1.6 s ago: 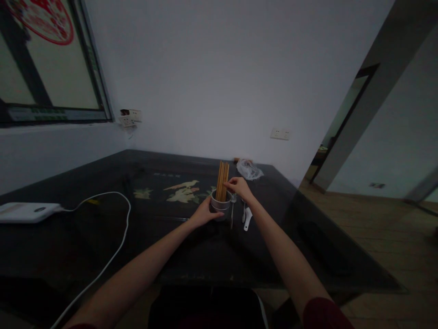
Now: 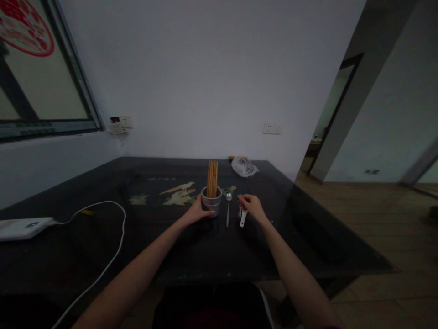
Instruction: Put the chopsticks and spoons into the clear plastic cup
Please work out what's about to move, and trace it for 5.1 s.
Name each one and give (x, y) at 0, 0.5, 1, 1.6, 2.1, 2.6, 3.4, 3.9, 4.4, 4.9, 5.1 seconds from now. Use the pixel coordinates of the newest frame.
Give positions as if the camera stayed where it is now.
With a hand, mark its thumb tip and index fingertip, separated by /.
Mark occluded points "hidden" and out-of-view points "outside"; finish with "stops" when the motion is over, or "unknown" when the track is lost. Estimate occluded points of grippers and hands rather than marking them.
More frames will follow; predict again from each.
long-handled metal spoon: (228, 207) (228, 207) (228, 207) (228, 207) (228, 207) (228, 207) (237, 204) (242, 202) (235, 185) (199, 164) (200, 169)
left hand: (215, 212)/(209, 191) (213, 206)/(202, 183) (202, 188)/(200, 181) (239, 200)/(241, 201) (239, 207)/(238, 206) (238, 203)/(237, 204) (235, 199)/(235, 199) (237, 202)/(237, 201) (234, 183)/(232, 185) (202, 164)/(200, 166) (205, 170)/(202, 171)
right hand: (239, 197)/(238, 203) (238, 197)/(238, 203) (239, 197)/(238, 203) (245, 195)/(243, 199) (247, 199)/(247, 203) (247, 203)/(248, 205) (246, 204)/(248, 206) (247, 204)/(248, 205) (249, 200)/(249, 202) (227, 184)/(226, 183) (217, 195)/(222, 186)

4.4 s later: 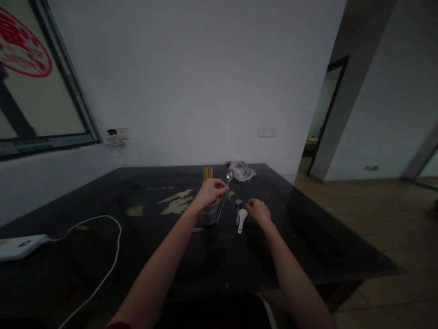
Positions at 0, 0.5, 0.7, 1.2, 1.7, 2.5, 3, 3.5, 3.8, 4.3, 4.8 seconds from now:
long-handled metal spoon: (225, 192) (189, 172) (191, 177) (197, 185) (198, 189) (199, 191) stops
left hand: (229, 189)/(228, 191) (196, 172)/(195, 173) (199, 178)/(197, 179) (204, 185)/(202, 186) (204, 189)/(203, 191) (203, 192)/(202, 195) stops
right hand: (246, 205)/(247, 207) (222, 190)/(222, 189) (213, 202)/(219, 192) (205, 218)/(212, 196) stops

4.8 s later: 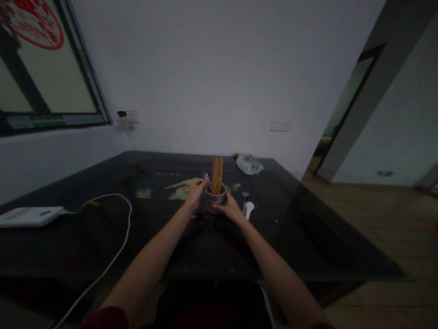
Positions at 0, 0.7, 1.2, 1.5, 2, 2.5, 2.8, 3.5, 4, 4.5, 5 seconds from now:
white ceramic soup spoon: (249, 209) (249, 209) (249, 209) (249, 209) (249, 209) (249, 209) (249, 209) (246, 213) (252, 213) (255, 207) (255, 198)
left hand: (210, 180)/(208, 185) (209, 179)/(207, 181) (202, 175)/(200, 178) (199, 173)/(198, 181) (198, 178)/(196, 187) (203, 184)/(201, 193) (203, 187)/(203, 191) (210, 208)/(213, 194) (219, 206)/(215, 192) stops
right hand: (213, 206)/(219, 188) (213, 206)/(220, 187) (213, 207)/(220, 186) (213, 208)/(220, 186) (218, 206)/(225, 186) (229, 197)/(235, 184) (243, 189)/(242, 188) (247, 208)/(252, 203) (249, 212)/(253, 205) (255, 208)/(257, 200) (262, 198)/(259, 197)

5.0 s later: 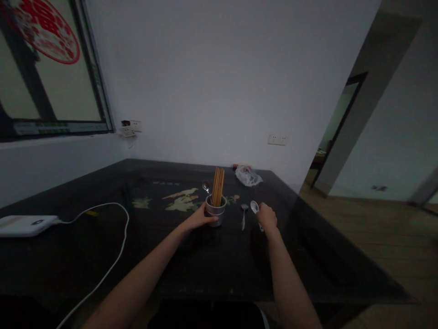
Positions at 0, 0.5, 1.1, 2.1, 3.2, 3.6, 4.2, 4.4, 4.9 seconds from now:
white ceramic soup spoon: (256, 211) (247, 199) (221, 186) (214, 199) stops
right hand: (261, 211)/(258, 210) (248, 193)/(247, 194) (221, 183)/(224, 185) (217, 195)/(219, 199) (217, 198)/(219, 201) (217, 195)/(219, 198) (222, 189)/(220, 195) (234, 185)/(231, 192) (254, 200)/(251, 209)

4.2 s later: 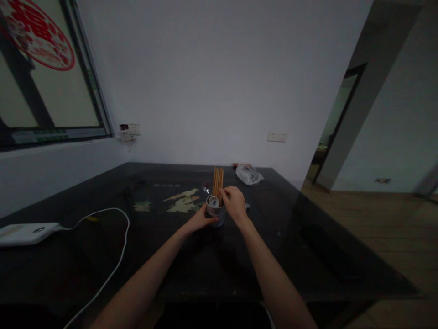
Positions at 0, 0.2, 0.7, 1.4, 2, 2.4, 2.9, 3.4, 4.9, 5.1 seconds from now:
short metal spoon: (247, 207) (247, 207) (247, 207) (247, 207) (247, 207) (250, 208) (252, 216) (240, 195) (217, 190) (219, 192)
left hand: (219, 220)/(216, 203) (219, 220)/(215, 204) (217, 223)/(214, 204) (219, 233)/(212, 236) (250, 218)/(248, 211) (245, 212)/(243, 209) (246, 221)/(246, 222) (237, 201)/(234, 202) (221, 196)/(220, 194) (221, 196)/(220, 196)
right hand: (221, 189)/(220, 195) (233, 185)/(231, 192) (254, 199)/(252, 208) (252, 206)/(251, 212) (255, 217)/(255, 216) (253, 217)/(254, 217) (259, 217)/(256, 218) (258, 217)/(256, 218) (250, 218)/(252, 219) (250, 218)/(252, 219)

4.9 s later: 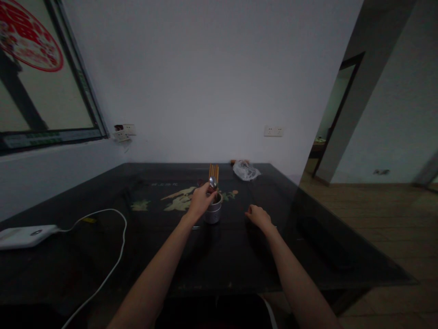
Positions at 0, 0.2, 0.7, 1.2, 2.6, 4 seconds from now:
clear plastic cup: (213, 210) (213, 210) (213, 210) (213, 210) (211, 210) (222, 208)
long-handled metal spoon: (203, 188) (203, 188) (203, 188) (203, 188) (203, 188) (212, 189)
white ceramic soup spoon: (208, 199) (208, 199) (208, 199) (208, 199) (208, 199) (219, 199)
short metal spoon: (212, 186) (214, 189) (220, 191) (220, 191) (220, 191) (230, 190)
left hand: (216, 193)/(216, 191) (216, 193)/(215, 192) (212, 190)/(214, 188) (198, 189)/(200, 188) (202, 203)/(206, 202) (216, 211)/(217, 204)
right hand: (247, 214)/(249, 214) (247, 214)/(249, 214) (247, 214)/(249, 215) (247, 213)/(248, 214) (215, 220)/(219, 203) (221, 219)/(227, 203)

